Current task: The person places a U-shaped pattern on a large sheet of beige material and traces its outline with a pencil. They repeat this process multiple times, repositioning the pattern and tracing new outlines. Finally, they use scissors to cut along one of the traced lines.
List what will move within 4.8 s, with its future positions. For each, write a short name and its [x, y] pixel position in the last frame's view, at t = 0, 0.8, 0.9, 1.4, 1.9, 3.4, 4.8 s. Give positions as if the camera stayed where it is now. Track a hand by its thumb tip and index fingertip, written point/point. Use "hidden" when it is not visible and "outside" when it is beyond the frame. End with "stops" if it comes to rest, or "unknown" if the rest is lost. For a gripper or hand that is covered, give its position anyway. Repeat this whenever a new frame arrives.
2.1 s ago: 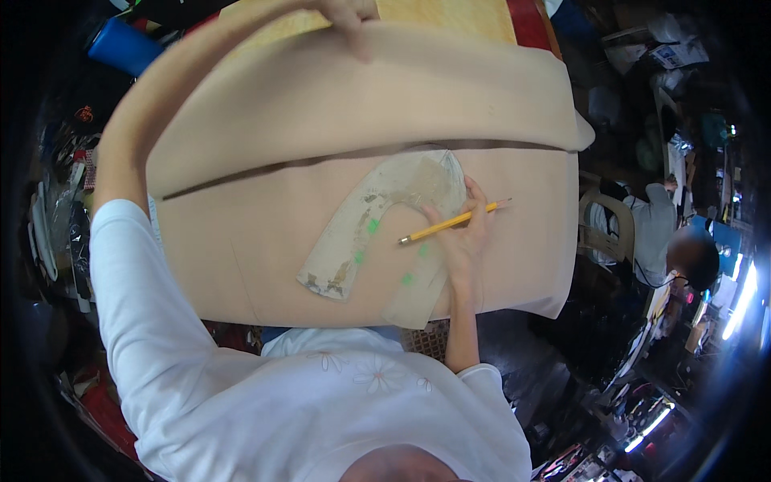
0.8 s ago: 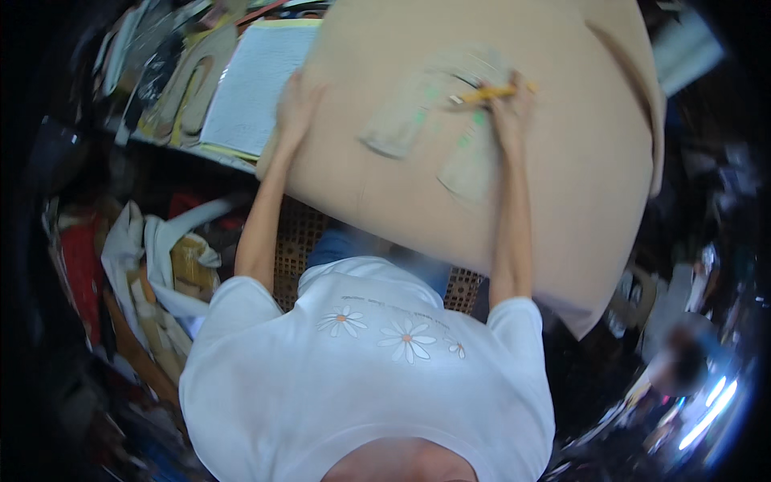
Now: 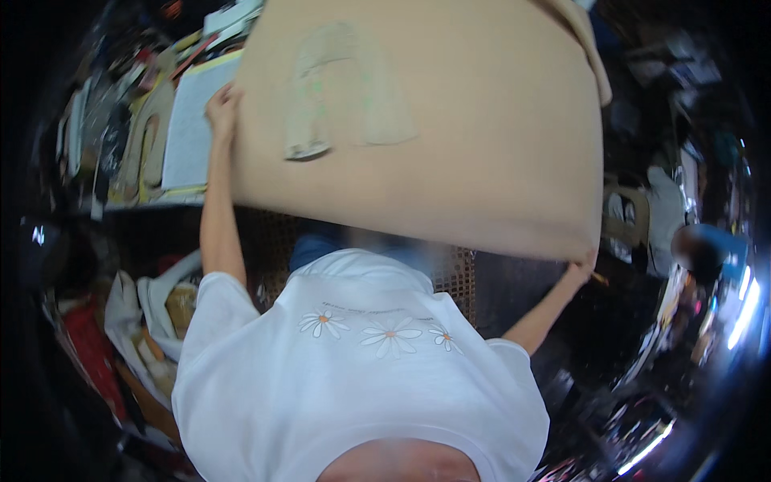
large beige material sheet: [428, 120] [411, 82] stops
yellow pencil: [596, 276] [445, 163] [419, 144] [408, 106] [409, 106] [324, 89] [392, 99]
U-shaped pattern with green tape marks: [337, 51] [376, 49] [354, 35] [354, 25] [333, 22] [319, 20] [319, 20]
left hand: [240, 89]/[229, 84] [329, 153]/[318, 129] [304, 136]/[296, 117] [268, 96]/[260, 79] [267, 100]/[235, 82] [283, 102]/[298, 60] [290, 103]/[303, 52]
right hand: [592, 250]/[591, 245] [440, 148]/[448, 133] [415, 121]/[418, 110] [408, 83]/[403, 91] [405, 84]/[396, 85] [293, 97]/[297, 97] [376, 79]/[382, 64]

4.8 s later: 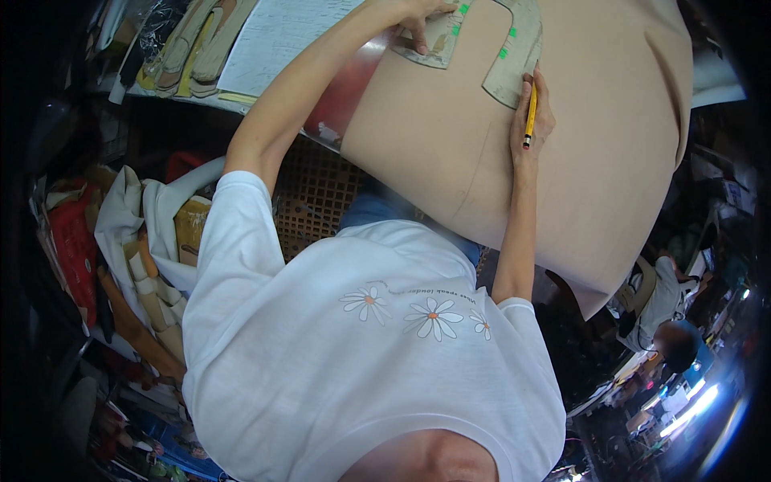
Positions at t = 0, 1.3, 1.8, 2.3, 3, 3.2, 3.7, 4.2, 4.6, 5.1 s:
yellow pencil: [531, 111] outside [534, 92] [535, 92] [456, 5] outside outside [589, 137] [567, 74] [566, 84]
U-shaped pattern with green tape marks: [523, 10] [523, 10] [523, 10] [523, 10] [523, 10] [523, 10] [523, 10] outside [447, 42] [393, 40]
left hand: [419, 52]/[453, 6] [409, 55]/[456, 5] [403, 47]/[450, 2] [521, 50]/[498, 1] [518, 53]/[510, 13] [521, 56]/[508, 12] [520, 55]/[507, 15] [510, 64]/[494, 21] [471, 116]/[447, 67] [415, 85]/[382, 45]
right hand: [529, 85]/[537, 72] outside [504, 73]/[499, 86] [504, 78]/[497, 89] [420, 14]/[432, 12] outside outside [568, 110]/[557, 109] [547, 58]/[538, 59] [549, 59]/[545, 57]

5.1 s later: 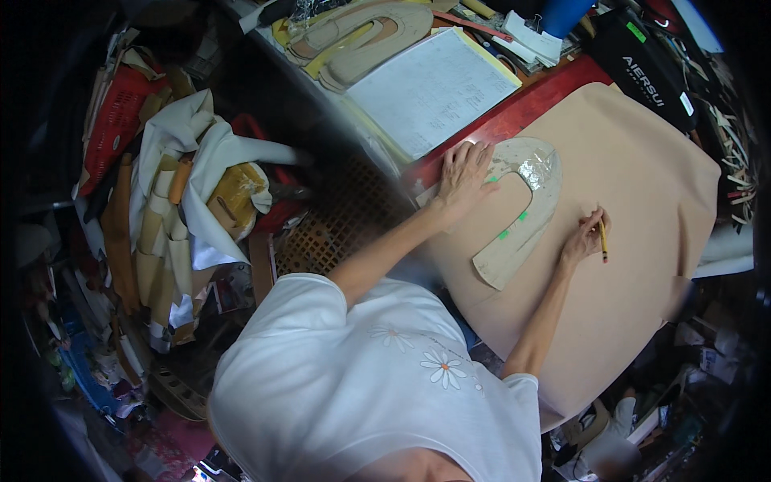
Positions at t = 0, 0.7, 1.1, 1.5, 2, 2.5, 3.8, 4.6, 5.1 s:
yellow pencil: [602, 235] [546, 227] [548, 229] [548, 230] [547, 229] [545, 230] [543, 228] [583, 303] [609, 376]
U-shaped pattern with green tape marks: [530, 161] [415, 19] [393, 22] hidden hidden hidden hidden hidden hidden
U-shaped pattern with one red and one grey side: hidden hidden hidden hidden hidden hidden hidden [622, 215] [630, 305]
stack of tan U-shaped patterns: [361, 36] [361, 36] [361, 36] [359, 37] [345, 32] [354, 35] [350, 33] [450, 44] [364, 34]
left hand: [496, 189]/[490, 145] [380, 28]/[365, 3] [399, 48]/[376, 33] [396, 63]/[381, 31] [371, 30]/[354, 23] [371, 18]/[357, 19] [369, 43]/[344, 16] [449, 114]/[456, 63] [464, 93]/[456, 63]
right hand: [599, 211]/[596, 208] [553, 201]/[550, 196] [554, 205]/[550, 198] [554, 203]/[551, 198] [554, 203]/[551, 198] [552, 203]/[550, 198] [550, 202]/[547, 197] [598, 263]/[596, 254] [618, 350]/[620, 343]

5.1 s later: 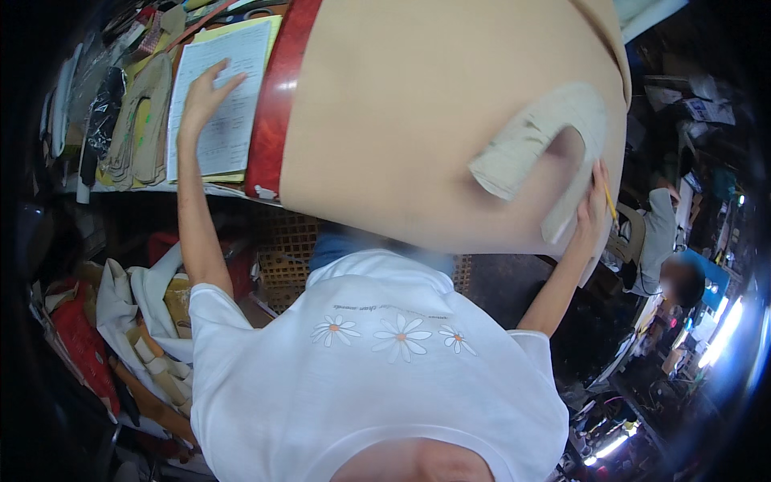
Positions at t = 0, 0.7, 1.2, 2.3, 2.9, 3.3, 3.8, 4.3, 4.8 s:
yellow pencil: [607, 194] [559, 134] [553, 125] [542, 120] [543, 119] [527, 54] outside [512, 2] [503, 43]
U-shaped pattern with one red and one grey side: [576, 111] [505, 104] [497, 124] [492, 113] stops
left hand: [240, 77]/[220, 59] [434, 75]/[425, 60] [424, 85]/[428, 46] [426, 82]/[422, 41] [435, 87]/[431, 47] [461, 102]/[464, 63] [458, 115]/[465, 66] [461, 124]/[458, 73] [458, 120]/[461, 65]
right hand: [597, 163]/[595, 154] [556, 118]/[556, 106] [548, 112]/[549, 103] [540, 100]/[540, 93] [538, 97]/[541, 86] [504, 32]/[497, 25] outside/[452, 6] outside/[484, 4] [485, 43]/[489, 51]

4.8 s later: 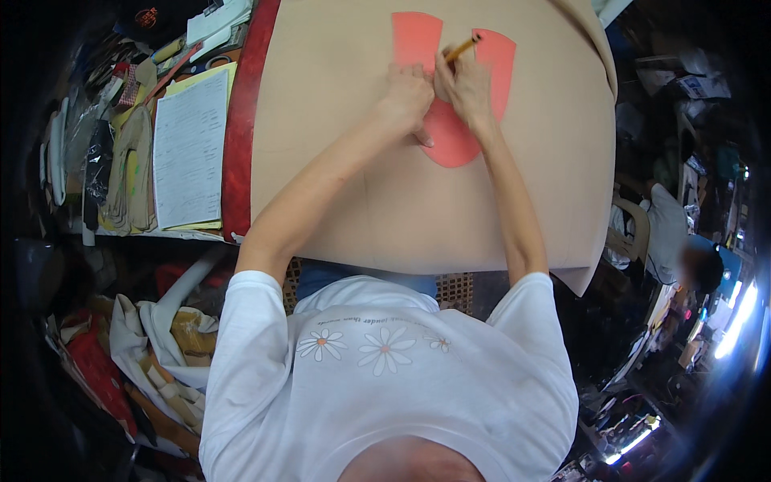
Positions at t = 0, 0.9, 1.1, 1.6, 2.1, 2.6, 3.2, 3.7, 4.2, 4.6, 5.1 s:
large beige material sheet: [428, 130] [428, 130] [428, 130] [428, 130] [428, 130] [428, 130] [428, 130] [426, 129] [424, 134] [375, 141] [351, 195]
yellow pencil: [459, 51] [517, 18] [553, 38] [510, 118] [441, 147] [452, 95] [416, 0] [563, 178] [531, 165] [431, 160] [436, 188]
U-shaped pattern with one red and one grey side: [453, 135] [453, 135] [453, 135] [453, 135] [453, 135] [453, 135] [453, 135] [453, 135] [453, 135] [453, 135] [292, 148]
left hand: [421, 142]/[418, 83] [425, 138]/[484, 103] [420, 138]/[482, 103] [420, 135]/[486, 102] [432, 114]/[476, 99] [479, 185]/[468, 153] [484, 188]/[483, 142] [287, 122]/[248, 114] [229, 75]/[225, 88] [161, 127]/[154, 132] [290, 72]/[269, 57]
right hand: [438, 55]/[446, 62] [486, 19]/[489, 25] [528, 31]/[527, 38] [494, 119]/[500, 122] [412, 134]/[418, 132] [418, 120]/[421, 125] [389, 1]/[392, 5] [571, 159]/[578, 151] [531, 151]/[546, 140] [419, 146]/[442, 124] [429, 175]/[447, 154]

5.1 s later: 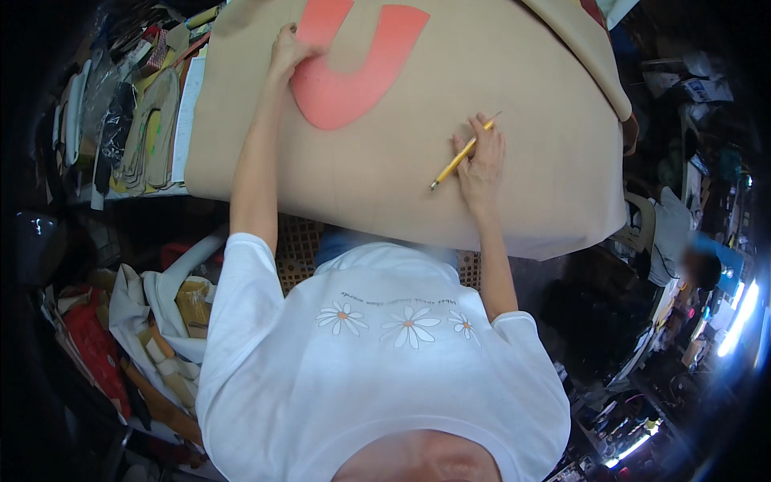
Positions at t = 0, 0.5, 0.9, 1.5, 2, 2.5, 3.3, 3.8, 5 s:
yellow pencil: [464, 152] [548, 158] [517, 127] [527, 140] [527, 140] [527, 140] [527, 140] [527, 140] [488, 111]
U-shaped pattern with one red and one grey side: [334, 100] [442, 17] [447, 19] [452, 24] [452, 27] [455, 34] stops
left hand: [329, 41]/[307, 28] [379, 46]/[390, 24] [398, 123]/[395, 105] [387, 115]/[389, 105] [385, 116]/[386, 109] [382, 116]/[385, 109] [375, 115]/[379, 92] [376, 117]/[378, 91] [397, 109]/[423, 64]
right hand: [458, 139]/[474, 121] [550, 127]/[544, 120] [514, 101]/[518, 99] [519, 114]/[521, 109] [517, 113]/[520, 108] [517, 116]/[519, 110] [519, 116]/[519, 110] [516, 115]/[518, 109] [454, 110]/[454, 120]

